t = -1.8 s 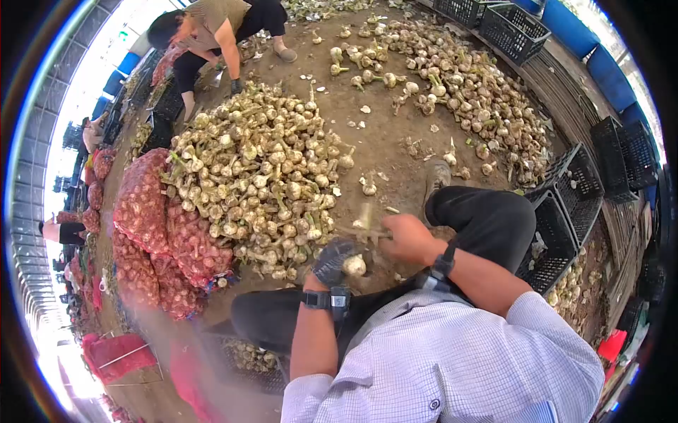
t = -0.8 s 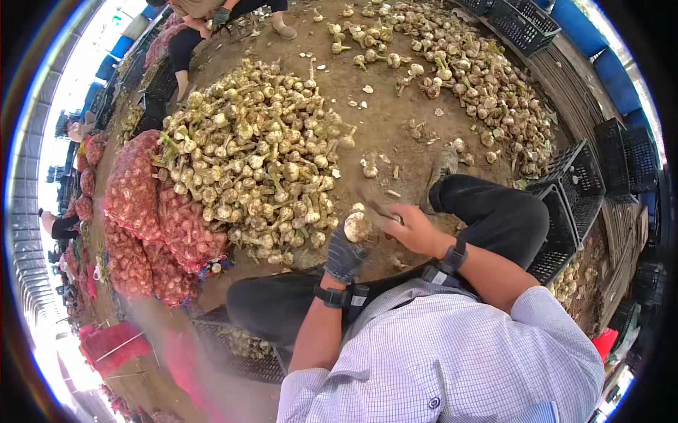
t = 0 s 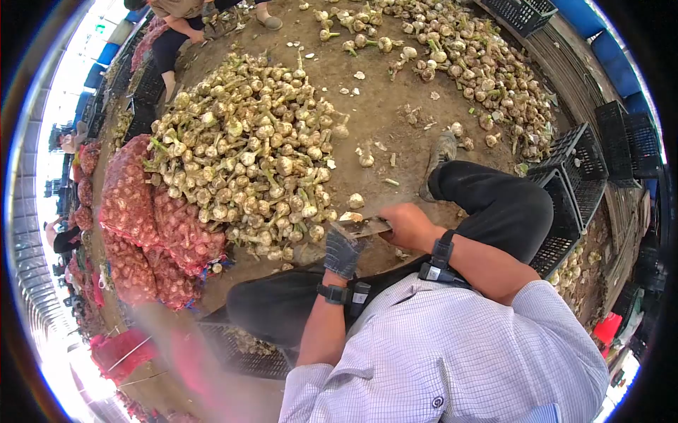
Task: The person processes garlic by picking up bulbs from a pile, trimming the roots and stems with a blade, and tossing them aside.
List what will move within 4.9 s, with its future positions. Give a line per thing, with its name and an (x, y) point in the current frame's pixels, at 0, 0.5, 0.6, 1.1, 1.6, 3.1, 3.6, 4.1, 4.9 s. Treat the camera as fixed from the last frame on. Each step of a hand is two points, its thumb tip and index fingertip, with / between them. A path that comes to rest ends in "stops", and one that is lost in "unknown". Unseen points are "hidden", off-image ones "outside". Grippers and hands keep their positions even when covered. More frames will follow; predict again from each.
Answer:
broad-bladed knife: (364, 227) (396, 188) (402, 202) (381, 203) (363, 201) (370, 230) (367, 229) (367, 224) (388, 206)
garlic bulb: (351, 222) (445, 45) hidden hidden hidden hidden hidden hidden hidden
garlic bulb: hidden hidden hidden hidden (325, 221) (361, 218) (356, 220) (356, 218) hidden
left hand: (366, 234)/(357, 222) (357, 147)/(340, 136) (321, 171)/(316, 179) (306, 206)/(308, 214) (317, 208)/(326, 197) (375, 237)/(370, 221) (368, 236)/(364, 224) (369, 230)/(360, 221) (326, 218)/(315, 227)
right hand: (386, 233)/(379, 218) (407, 205)/(413, 204) (405, 208)/(413, 207) (391, 214)/(400, 213) (378, 212)/(381, 202) (392, 238)/(389, 222) (389, 234)/(391, 221) (387, 228)/(390, 218) (393, 212)/(404, 211)

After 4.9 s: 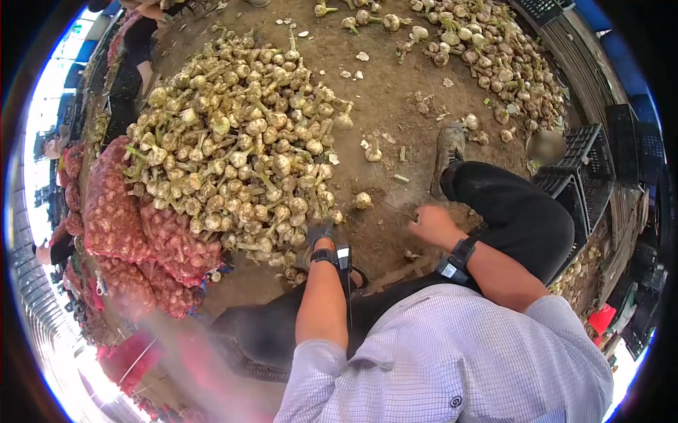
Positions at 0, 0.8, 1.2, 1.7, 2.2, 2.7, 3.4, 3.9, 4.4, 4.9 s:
broad-bladed knife: (405, 217) (421, 195) (402, 259) (394, 269) (415, 206) (423, 217) (392, 240) (398, 219) (401, 206) (392, 224)
garlic bulb: hidden (388, 222) (376, 244) (374, 247) (374, 298) (396, 265) (383, 281) (364, 270) (431, 38) hidden
left hand: (330, 219)/(318, 227) (384, 237)/(379, 217) (396, 262)/(385, 238) (387, 276)/(388, 258) (376, 296)/(376, 277) (407, 282)/(396, 250) (385, 270)/(385, 257) (352, 251)/(365, 243) (343, 130)/(326, 124) (273, 189)/(261, 188)
right hand: (411, 225)/(421, 223) (404, 219)/(401, 210) (420, 266)/(424, 252) (422, 268)/(424, 255) (426, 223)/(430, 214) (409, 261)/(401, 240) (417, 244)/(419, 235) (410, 237)/(409, 224) (413, 225)/(420, 222) (399, 232)/(406, 228)

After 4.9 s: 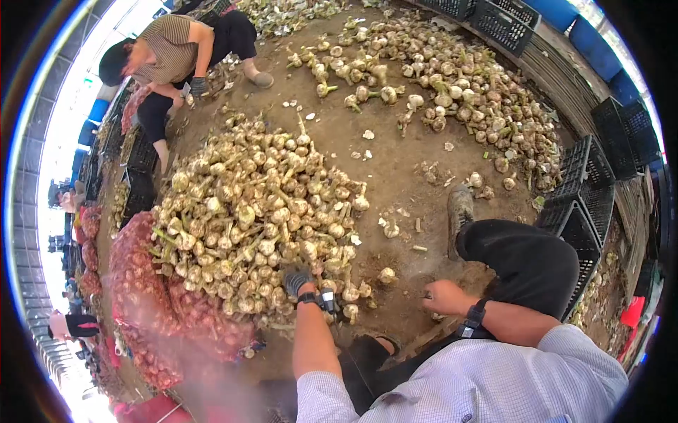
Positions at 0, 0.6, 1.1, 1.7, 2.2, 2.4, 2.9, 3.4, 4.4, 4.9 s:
broad-bladed knife: (417, 295) (422, 281) (440, 317) (438, 301) (438, 297) (446, 316) (421, 339) (409, 329) (439, 276) (432, 260)
garlic bulb: hidden (399, 307) (416, 347) (405, 339) (428, 330) (420, 328) (407, 324) (400, 323) hidden hidden
left hand: (301, 272)/(289, 271) (398, 298)/(395, 282) (413, 334)/(415, 320) (408, 337)/(402, 322) (440, 335)/(425, 311) (436, 335)/(425, 316) (426, 337)/(416, 321) (413, 337)/(414, 329) (405, 270)/(383, 256) (390, 292)/(388, 292)
right hand: (424, 302)/(431, 296) (422, 305)/(416, 307) (447, 325)/(447, 312) (450, 319)/(449, 305) (439, 328)/(429, 315) (446, 331)/(446, 320) (445, 336)/(446, 323) (431, 321)/(432, 312) (445, 281)/(450, 279) (440, 276)/(440, 275)

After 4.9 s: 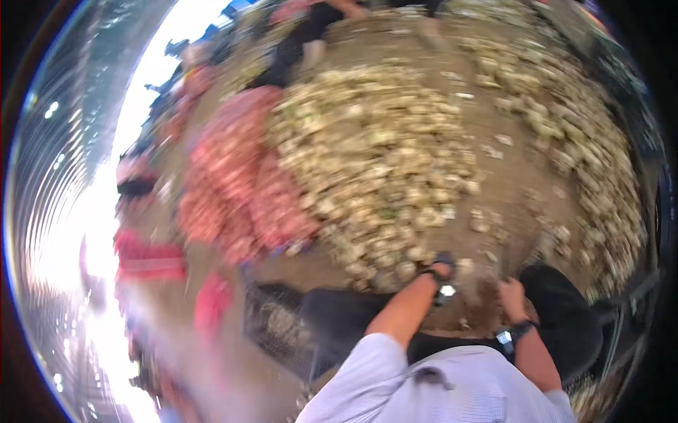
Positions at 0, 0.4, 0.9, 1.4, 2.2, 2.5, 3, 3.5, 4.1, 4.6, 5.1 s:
broad-bladed knife: (501, 264) (516, 263) (485, 307) (472, 305) (522, 263) (518, 276) (493, 297) (498, 271) (486, 279) (501, 257) (512, 273)
garlic bulb: hidden (484, 281) (465, 295) (469, 293) (478, 296) (482, 296) (462, 308) (468, 275) hidden hidden hidden
garlic bulb: hidden hidden hidden hidden hidden hidden hidden hidden hidden (413, 221) (481, 296)
left hand: (450, 271)/(448, 271) (470, 295)/(468, 284) (469, 307)/(472, 293) (471, 310)/(473, 296) (480, 311)/(471, 274) (474, 308)/(478, 285) (468, 310)/(474, 295) (466, 282)/(469, 266) (382, 239)/(373, 237) (402, 241)/(400, 234) (484, 308)/(487, 292)
right hand: (499, 281)/(499, 282) (496, 276)/(485, 275) (482, 319)/(487, 303) (483, 320)/(492, 308) (506, 285)/(501, 280) (491, 300)/(495, 287) (490, 307)/(497, 300) (501, 290)/(506, 292) (488, 292)/(495, 292) (495, 274)/(494, 278) (498, 298)/(493, 292)

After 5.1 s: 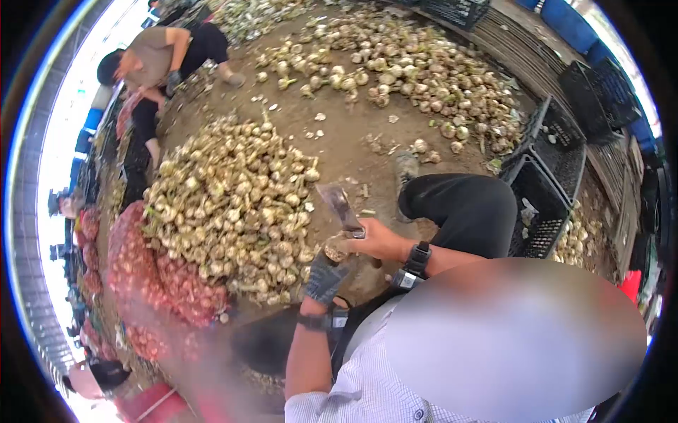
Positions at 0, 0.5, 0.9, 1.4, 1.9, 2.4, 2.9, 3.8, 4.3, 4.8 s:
broad-bladed knife: (343, 214) (342, 259) (342, 256) (362, 218) (330, 243) (342, 250) (363, 225) (350, 242) (342, 221) (340, 248)
garlic bulb: (336, 250) (332, 246) (329, 249) (319, 254) (339, 254) (343, 274) (318, 214) hidden hidden hidden
garlic bulb: hidden hidden hidden hidden hidden hidden hidden hidden (320, 246) (332, 279)
left hand: (350, 257)/(345, 243) (348, 264)/(342, 255) (345, 264)/(339, 253) (334, 269)/(322, 252) (341, 258)/(344, 250) (340, 273)/(342, 259) (324, 226)/(314, 210) (295, 255)/(284, 244) (318, 260)/(320, 252) (337, 283)/(338, 262)
right hand: (342, 241)/(343, 239) (366, 261)/(365, 245) (364, 260)/(365, 244) (367, 233)/(373, 232) (342, 259)/(345, 244) (360, 254)/(363, 243) (377, 238)/(387, 233) (367, 250)/(375, 245) (347, 237)/(349, 232) (354, 255)/(355, 245)

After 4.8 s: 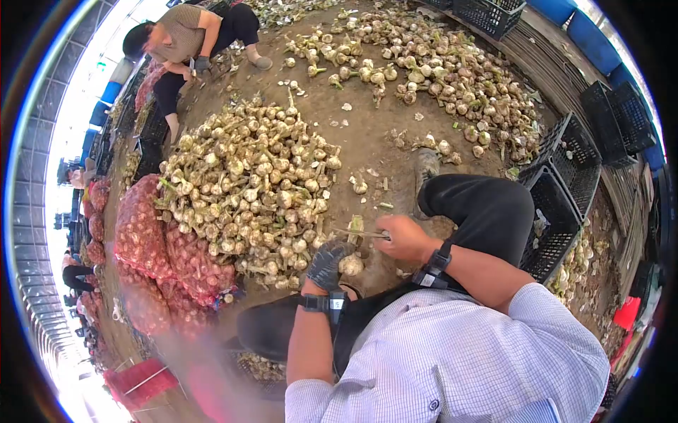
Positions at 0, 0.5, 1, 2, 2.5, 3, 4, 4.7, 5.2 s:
broad-bladed knife: (363, 234) (368, 223) (378, 197) (354, 250) (356, 250) (388, 218) (364, 226) (377, 196) (370, 238)
garlic bulb: (351, 264) (334, 263) (378, 221) (346, 237) (343, 241) (358, 153) hidden hidden hidden
left hand: (356, 269)/(359, 248) (328, 246)/(336, 241) (374, 236)/(358, 216) (364, 252)/(357, 237) (358, 258)/(356, 244) (368, 221)/(359, 198) (323, 273)/(318, 267) (387, 236)/(377, 216) (374, 246)/(368, 235)
right hand: (377, 242)/(378, 233) (386, 235)/(390, 229) (375, 229)/(372, 220) (376, 253)/(375, 239) (375, 249)/(376, 238) (392, 230)/(404, 229) (379, 235)/(388, 235) (373, 222)/(377, 209) (389, 244)/(392, 230)

